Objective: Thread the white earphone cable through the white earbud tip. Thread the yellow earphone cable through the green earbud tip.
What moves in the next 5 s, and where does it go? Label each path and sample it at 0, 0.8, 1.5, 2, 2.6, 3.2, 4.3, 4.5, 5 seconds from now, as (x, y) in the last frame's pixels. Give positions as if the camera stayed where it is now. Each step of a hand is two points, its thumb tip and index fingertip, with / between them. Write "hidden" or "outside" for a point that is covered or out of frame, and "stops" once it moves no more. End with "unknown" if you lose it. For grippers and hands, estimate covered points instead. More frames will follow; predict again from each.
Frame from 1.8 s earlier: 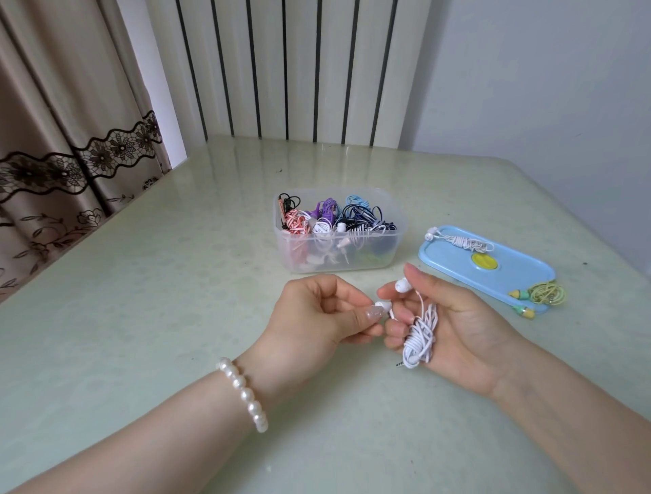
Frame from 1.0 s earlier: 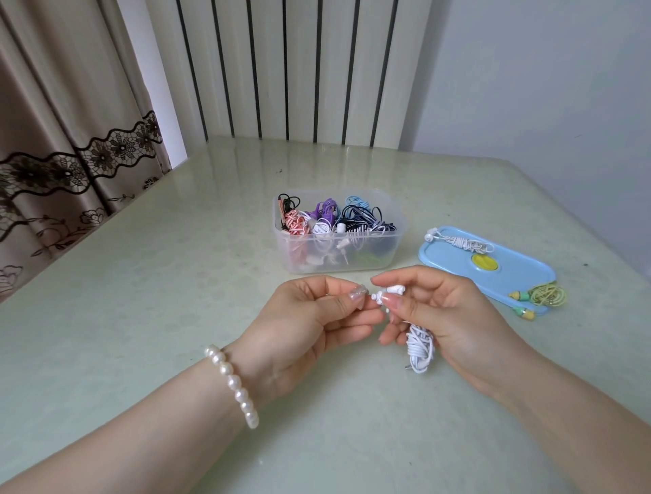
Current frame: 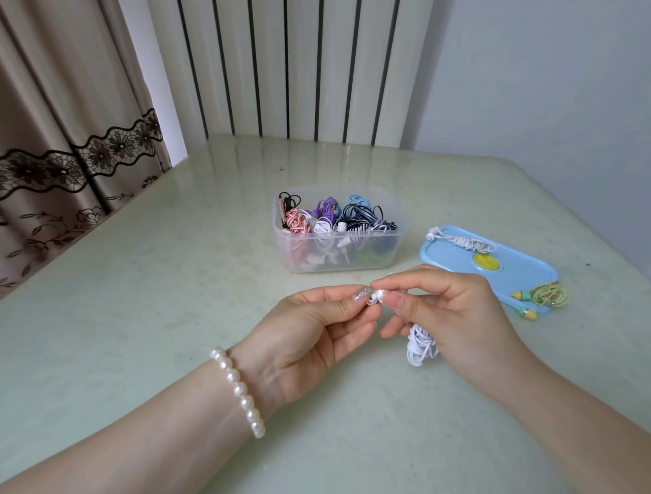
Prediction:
white coiled earphones: (420, 341) (424, 342) (425, 343) (423, 319) (325, 199) (306, 204) stops
yellow and green earphones: (547, 295) (547, 295) (547, 295) (547, 295) hidden hidden (536, 312) (528, 303) (439, 244)
white earbud tip: (371, 296) (374, 302) (380, 302) (386, 271) (315, 159) hidden hidden hidden hidden
left hand: (369, 306)/(381, 298) (367, 310)/(367, 299) (373, 314)/(376, 303) (348, 275)/(354, 270) (333, 286)/(335, 290) (335, 289)/(340, 296) (333, 282)/(335, 284) (335, 284)/(336, 287) (355, 273)/(355, 259)
right hand: (379, 298)/(368, 288) (380, 305)/(377, 290) (378, 302)/(380, 279) (389, 274)/(403, 249) (318, 168)/(327, 155) (367, 184)/(366, 182) (534, 297)/(508, 284) (522, 296)/(513, 279) (425, 264)/(446, 234)

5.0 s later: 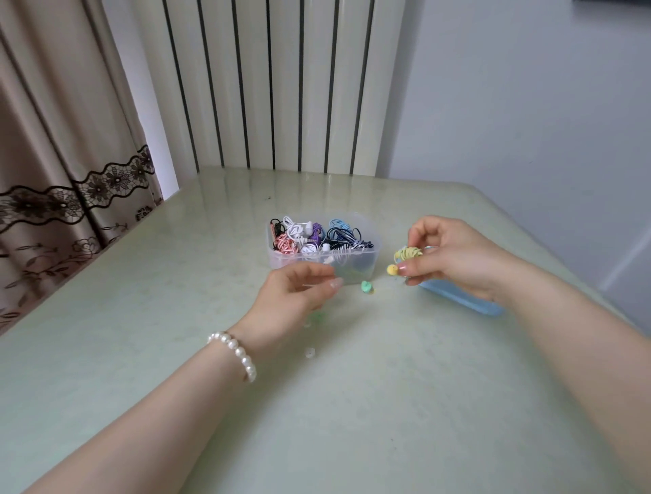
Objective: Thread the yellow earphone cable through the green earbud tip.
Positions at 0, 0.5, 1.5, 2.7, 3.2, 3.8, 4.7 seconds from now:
yellow and green earphones: (406, 258) (375, 271) (399, 329) (370, 325) stops
green earbud tip: (318, 317) hidden hidden (343, 299) (344, 299) (345, 301) (350, 302)
left hand: (339, 285)/(339, 274) (343, 303)/(353, 295) (327, 312)/(319, 304) (343, 308)/(345, 299) (342, 306)/(345, 299) (344, 307)/(348, 302) (345, 306)/(349, 303)
right hand: (395, 274)/(410, 250) (360, 290)/(379, 262) (359, 316)/(356, 297) (355, 297)/(353, 288) (354, 303)/(350, 296) stops

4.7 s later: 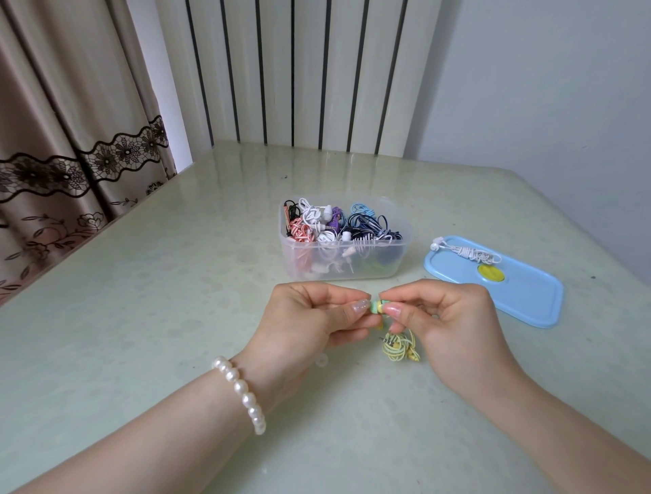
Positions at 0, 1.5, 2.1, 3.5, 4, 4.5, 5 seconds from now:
yellow and green earphones: (400, 343) (400, 344) (410, 342) (406, 349) (416, 345) (413, 349) (409, 354)
green earbud tip: (373, 307) (379, 287) (379, 290) hidden hidden (390, 312) (392, 316)
left hand: (366, 310)/(372, 307) (367, 311)/(375, 296) (380, 317)/(396, 290) (347, 278)/(352, 282) (339, 313)/(333, 297) (337, 293)/(338, 295) (330, 316)/(344, 312)
right hand: (382, 306)/(377, 303) (401, 292)/(387, 281) (391, 290)/(389, 287) (386, 301)/(377, 291) (399, 294)/(386, 285) (391, 300)/(382, 294) (382, 298)/(382, 298)

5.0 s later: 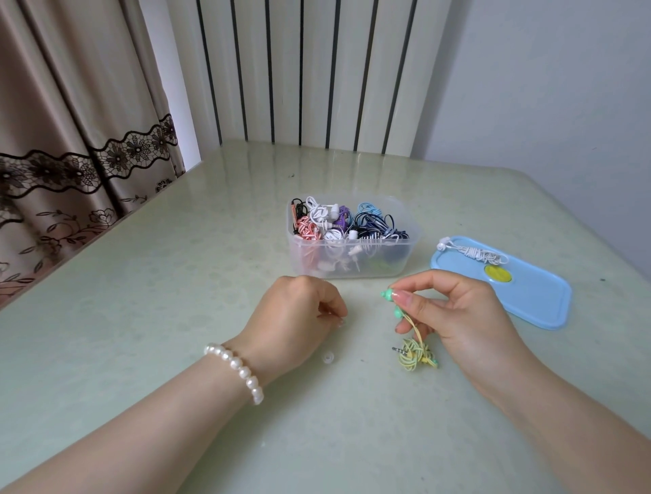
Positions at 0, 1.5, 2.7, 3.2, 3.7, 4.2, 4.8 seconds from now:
yellow and green earphones: (414, 351) (403, 355) (403, 353) (402, 351) (402, 349) (386, 356) (399, 350)
green earbud tip: (398, 314) (401, 315) (405, 314) (403, 306) (399, 307) (396, 308) (407, 301)
green earbud tip: hidden (373, 299) (385, 299) (387, 289) (390, 288) (380, 288) (391, 278)
left hand: (336, 313)/(349, 309) (371, 312)/(378, 293) (380, 314)/(385, 295) (379, 309)/(389, 283) (376, 303)/(391, 286) (380, 305)/(387, 286) (391, 307)/(403, 275)
right hand: (388, 295)/(388, 296) (389, 298)/(385, 289) (393, 298)/(390, 299) (394, 290)/(389, 288) (405, 284)/(387, 281) (394, 298)/(388, 281) (403, 283)/(401, 273)

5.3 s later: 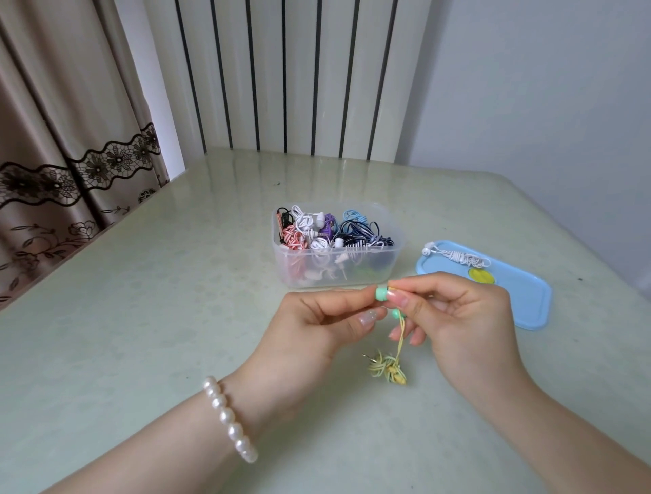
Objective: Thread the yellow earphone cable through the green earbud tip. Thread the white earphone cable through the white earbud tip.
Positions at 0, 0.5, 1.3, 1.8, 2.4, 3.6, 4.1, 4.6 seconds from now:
yellow and green earphones: (389, 366) (384, 349) (341, 234) stops
white tightly wrapped earphones: (460, 258) (460, 258) (460, 258) (460, 258) (431, 248) (445, 271) (451, 271) (434, 241)
green earbud tip: (396, 314) (398, 289) hidden hidden hidden hidden hidden hidden
green earbud tip: (380, 293) (385, 266) hidden hidden hidden hidden hidden hidden
white earbud tip: hidden hidden hidden hidden hidden (334, 288) (334, 283) (353, 241)
left hand: (381, 319)/(402, 292) (345, 298)/(358, 282) (349, 338)/(345, 310) (324, 328)/(332, 320) (305, 308)/(322, 303) (333, 299)/(342, 274) (333, 293)/(341, 277) (351, 262)/(359, 244)
right hand: (386, 292)/(386, 287) (397, 270)/(395, 260) (345, 217)/(347, 214) (482, 245)/(475, 246) (427, 243)/(427, 235) (454, 267)/(450, 271) (461, 256)/(450, 258) (442, 213)/(443, 196)

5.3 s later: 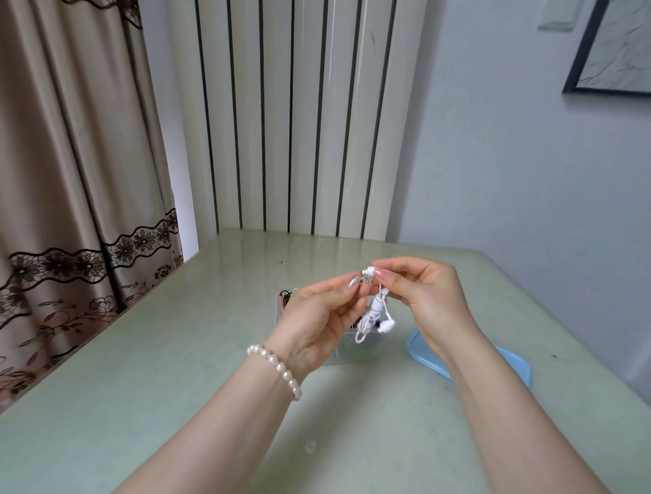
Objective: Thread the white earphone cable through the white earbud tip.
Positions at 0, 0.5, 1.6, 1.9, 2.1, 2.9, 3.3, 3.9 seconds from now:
white tightly wrapped earphones: (375, 311) (358, 322) (366, 320) (368, 320) (367, 328) (361, 336) (369, 328) (381, 325)
white earbud tip: (363, 276) (349, 292) (354, 293) (356, 286) (352, 290) (346, 291) (359, 285) (366, 286)
left hand: (359, 286)/(369, 277) (345, 299)/(349, 291) (350, 299)/(353, 291) (348, 293)/(350, 283) (349, 297)/(354, 289) (346, 294)/(360, 293) (348, 310)/(338, 325) (333, 426)/(337, 420)
right hand: (372, 273)/(371, 266) (354, 290)/(354, 286) (360, 291)/(357, 289) (365, 284)/(362, 280) (360, 291)/(356, 285) (357, 294)/(342, 291) (368, 289)/(363, 282) (373, 287)/(369, 280)

